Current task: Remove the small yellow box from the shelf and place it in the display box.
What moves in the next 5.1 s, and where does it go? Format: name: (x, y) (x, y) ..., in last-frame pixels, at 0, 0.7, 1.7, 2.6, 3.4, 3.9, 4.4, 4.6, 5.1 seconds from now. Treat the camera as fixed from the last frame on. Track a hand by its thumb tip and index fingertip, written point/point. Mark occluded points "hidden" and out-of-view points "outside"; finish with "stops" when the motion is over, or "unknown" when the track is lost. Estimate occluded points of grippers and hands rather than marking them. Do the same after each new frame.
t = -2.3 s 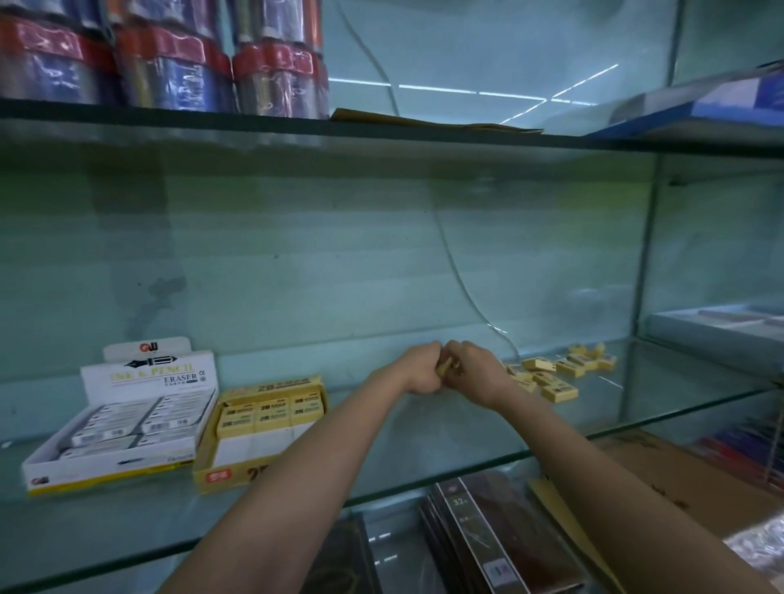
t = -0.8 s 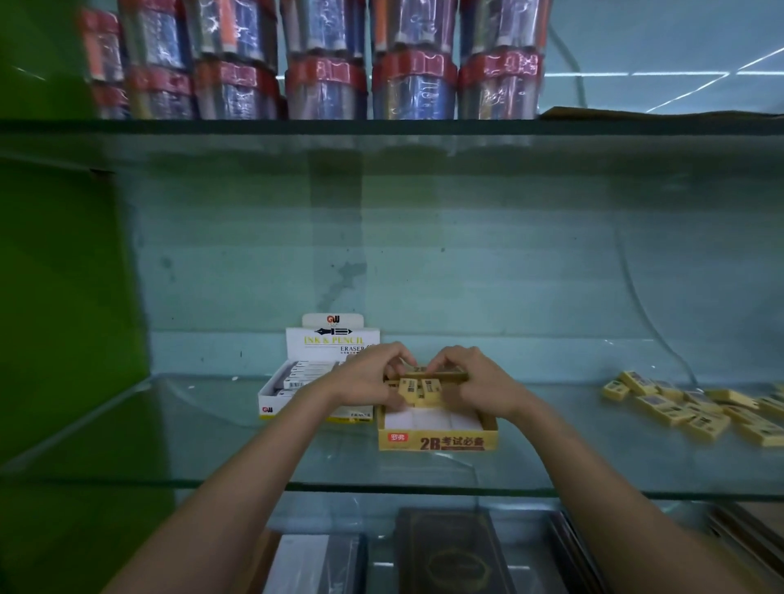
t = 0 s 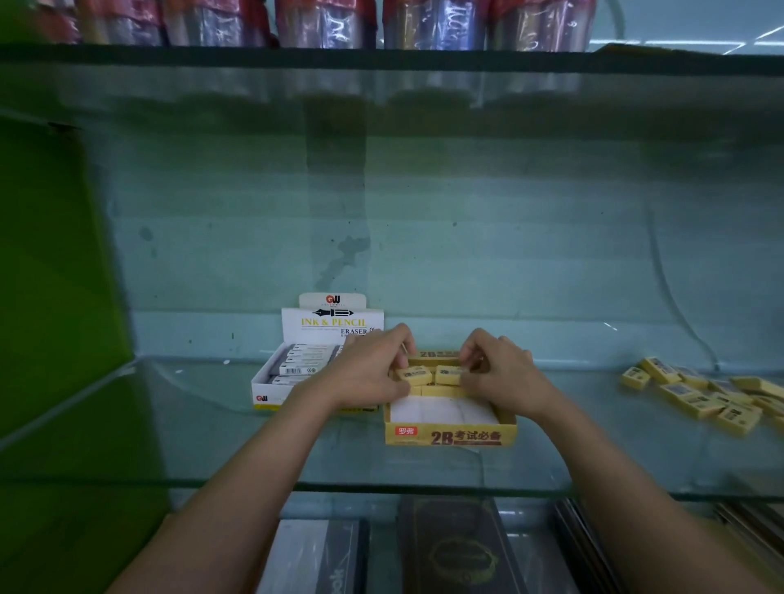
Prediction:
small yellow eraser box: (416, 375) (413, 401) hidden (406, 397) stops
small yellow eraser box: (450, 375) (444, 402) hidden (441, 398) stops
small yellow eraser box: hidden hidden hidden hidden (448, 378) (449, 380) (447, 382) (459, 367) (458, 371)
left hand: (408, 384)/(414, 356) (408, 408)/(422, 365) (564, 373)/(573, 365) (623, 399)/(617, 375) (436, 386)/(437, 359) (394, 357)/(418, 342) (401, 354)/(422, 347) (401, 356)/(422, 349) (398, 363)/(424, 349)
right hand: (461, 374)/(460, 359) (447, 401)/(440, 390) (596, 364)/(579, 362) (623, 402)/(615, 387) (460, 385)/(449, 371) (482, 389)/(445, 365) (456, 389)/(440, 376) (469, 360)/(459, 355) (472, 370)/(462, 359)

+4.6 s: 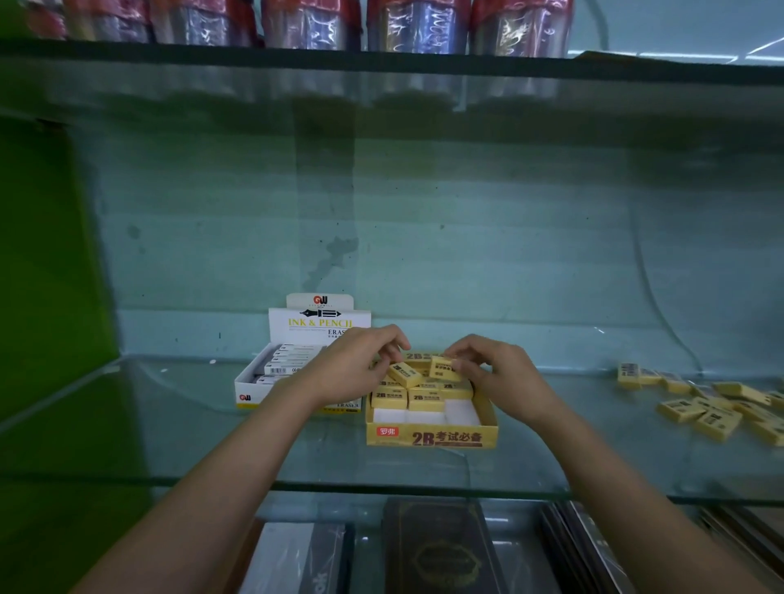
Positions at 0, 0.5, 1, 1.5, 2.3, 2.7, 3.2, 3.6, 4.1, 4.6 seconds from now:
small yellow eraser box: (405, 375) (406, 374) (398, 378) (397, 378) (393, 404) stops
small yellow eraser box: (445, 369) (444, 373) (460, 361) (440, 375) (456, 388) (456, 397) (456, 399) (455, 400) (455, 400) hidden
small yellow eraser box: hidden hidden hidden hidden hidden hidden hidden hidden (645, 415) (451, 370)
small yellow eraser box: hidden hidden hidden hidden hidden hidden hidden hidden (669, 418) (483, 378)
left hand: (386, 357)/(408, 351) (384, 364)/(409, 350) (386, 377)/(409, 355) (389, 380)/(409, 356) (389, 414)/(407, 370) (401, 414)/(410, 364) (554, 400)/(551, 368) (680, 416)/(695, 384) (637, 423)/(655, 381) (459, 384)/(468, 335)
right hand: (454, 362)/(444, 357) (457, 372)/(447, 361) (450, 360)/(450, 352) (462, 380)/(433, 351) (456, 387)/(460, 377) (454, 397)/(467, 397) (567, 392)/(557, 392) (715, 426)/(704, 394) (664, 432)/(652, 388) (488, 391)/(489, 359)

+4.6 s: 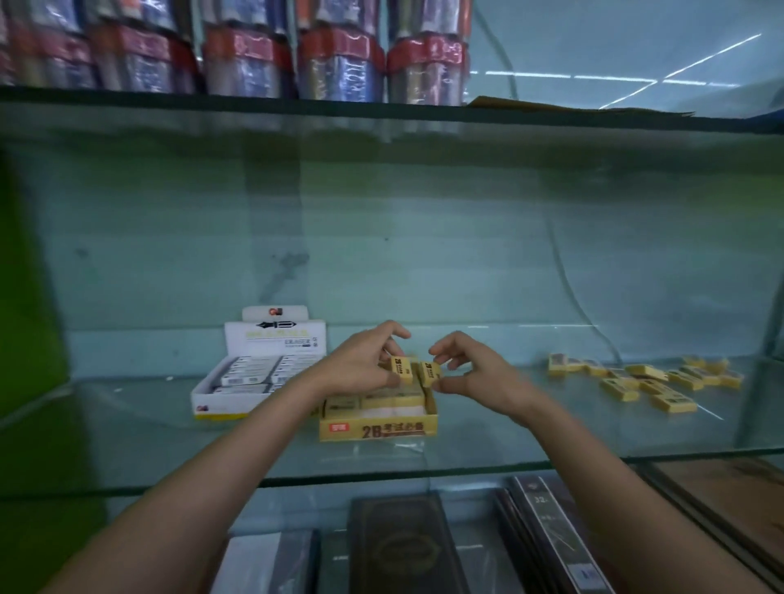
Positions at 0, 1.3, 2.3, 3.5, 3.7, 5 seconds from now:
small yellow eraser box: (399, 369) (361, 385) (360, 375) (383, 402) (385, 401) (366, 403)
small yellow eraser box: (428, 374) (390, 382) (391, 375) (410, 401) (410, 401) (400, 403)
left hand: (406, 381)/(414, 336) (341, 384)/(363, 359) (348, 386)/(356, 353) (374, 414)/(384, 377) (384, 413)/(388, 374) (552, 379)/(554, 371)
right hand: (431, 385)/(432, 357) (376, 387)/(382, 364) (390, 382)/(382, 365) (406, 406)/(415, 401) (407, 402)/(416, 398) (584, 385)/(570, 370)

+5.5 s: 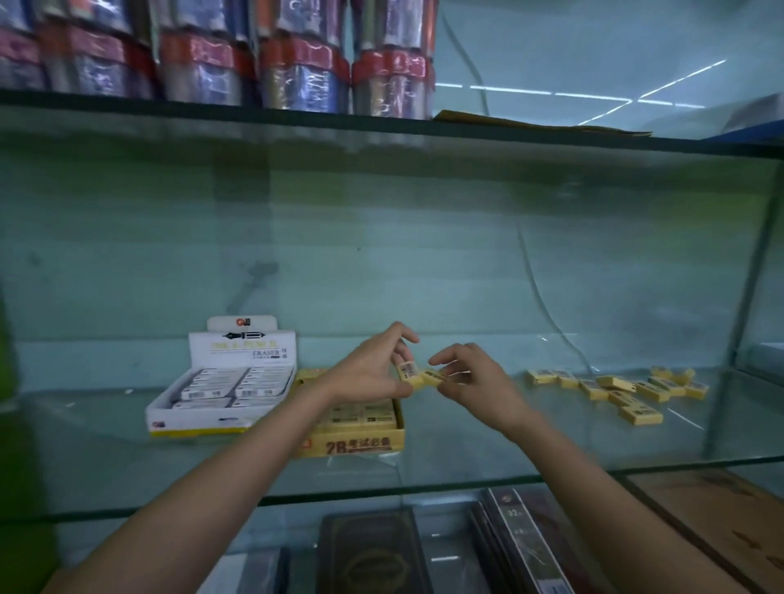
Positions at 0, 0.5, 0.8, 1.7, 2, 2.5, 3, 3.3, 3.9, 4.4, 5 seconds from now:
small yellow eraser box: (410, 374) (326, 398) (325, 402) (329, 405) (329, 404) (321, 399) (320, 427) (316, 429) (317, 427) (305, 422) (307, 426)
small yellow eraser box: (432, 377) (357, 393) (360, 396) (358, 396) (357, 395) (352, 401) (353, 423) (344, 419) stops
left hand: (413, 386)/(421, 341) (327, 408)/(341, 355) (319, 403)/(333, 359) (320, 384)/(333, 387) (313, 403)/(336, 383) (325, 405)/(331, 374) (321, 432)/(330, 385) (294, 396)/(310, 377) (319, 418)/(326, 414) (309, 397)/(316, 396) (313, 428)/(319, 421)
right hand: (443, 383)/(430, 363) (364, 393)/(357, 374) (388, 387)/(367, 376) (365, 391)/(359, 388) (359, 396)/(357, 388) (354, 404)/(352, 392) (363, 429)/(357, 418) (361, 422)/(356, 427) (349, 422)/(350, 430) (353, 410)/(342, 430) (374, 410)/(352, 427)

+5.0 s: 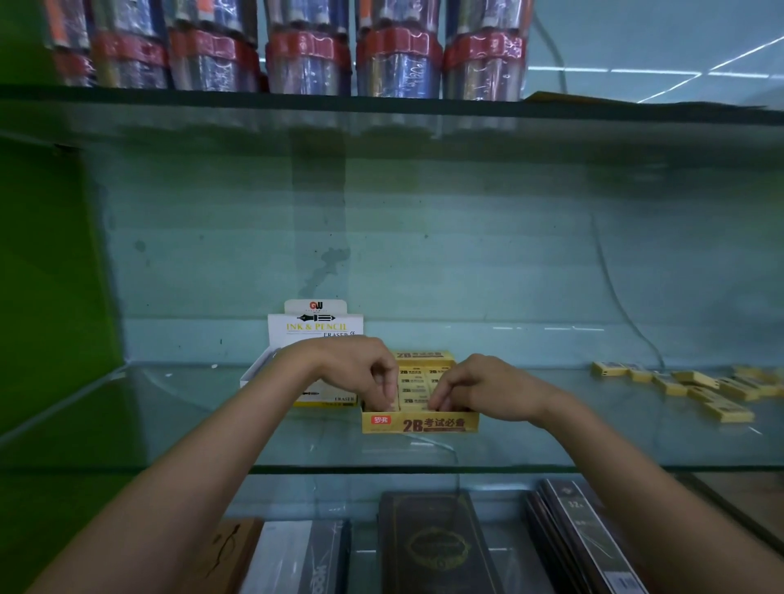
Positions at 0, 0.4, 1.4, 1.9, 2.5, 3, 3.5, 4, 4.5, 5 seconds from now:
small yellow eraser box: hidden hidden hidden hidden (447, 363) (396, 381) (403, 370) (402, 371) (410, 376) (402, 380)
small yellow eraser box: hidden hidden hidden (604, 398) (461, 367) (418, 382) (423, 372) (421, 372) (431, 373) (431, 378)
left hand: (388, 407)/(393, 401) (448, 381)/(440, 375) (618, 383)/(620, 368) (603, 398)/(605, 382) (448, 376)/(451, 342) (391, 394)/(400, 355) (404, 357)/(406, 366) (403, 351)/(406, 358) (403, 371)/(408, 358) (394, 387)/(403, 368)
right hand: (447, 393)/(426, 407) (472, 377)/(456, 386) (669, 385)/(661, 390) (624, 395)/(609, 380) (464, 381)/(460, 353) (434, 383)/(417, 366) (423, 364)/(421, 367) (423, 359)/(414, 352) (431, 362)/(417, 353) (436, 380)/(425, 366)

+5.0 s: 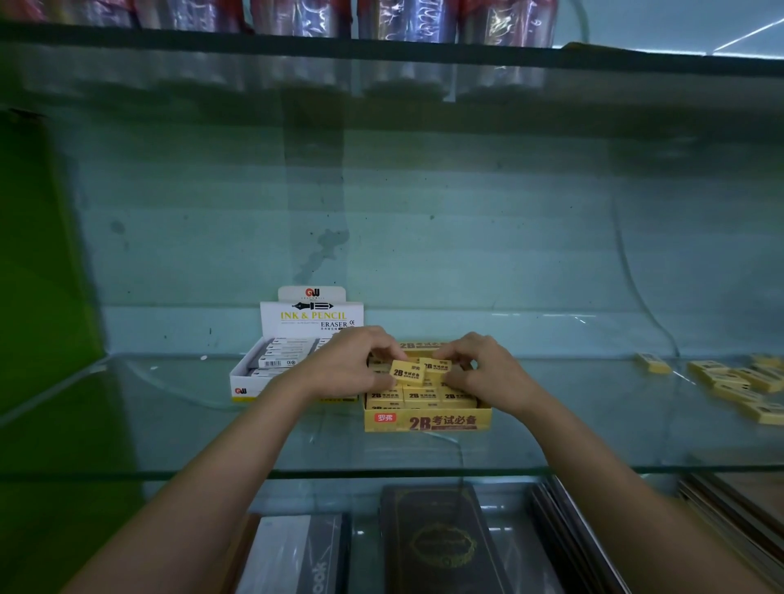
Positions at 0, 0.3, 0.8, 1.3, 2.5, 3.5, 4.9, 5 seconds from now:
small yellow eraser box: (407, 372) (393, 365) (385, 357) (386, 356) (381, 356) hidden hidden hidden
small yellow eraser box: (435, 369) (434, 370) (454, 391) (457, 396) (435, 403) hidden hidden hidden
small yellow eraser box: hidden hidden hidden hidden hidden (466, 355) (401, 372) (396, 367)
small yellow eraser box: hidden hidden hidden hidden hidden (499, 359) (439, 372) (439, 369)
left hand: (398, 380)/(408, 360) (386, 367)/(389, 354) (376, 357)/(383, 345) (380, 355)/(384, 343) (728, 407)/(752, 384) (471, 363)/(481, 327) (400, 378)/(412, 351) (394, 377)/(410, 347)
right hand: (443, 372)/(430, 357) (439, 376)/(429, 361) (455, 391)/(446, 382) (465, 403)/(456, 401) outside/(762, 386) (500, 371)/(495, 334) (437, 380)/(420, 358) (436, 377)/(421, 358)

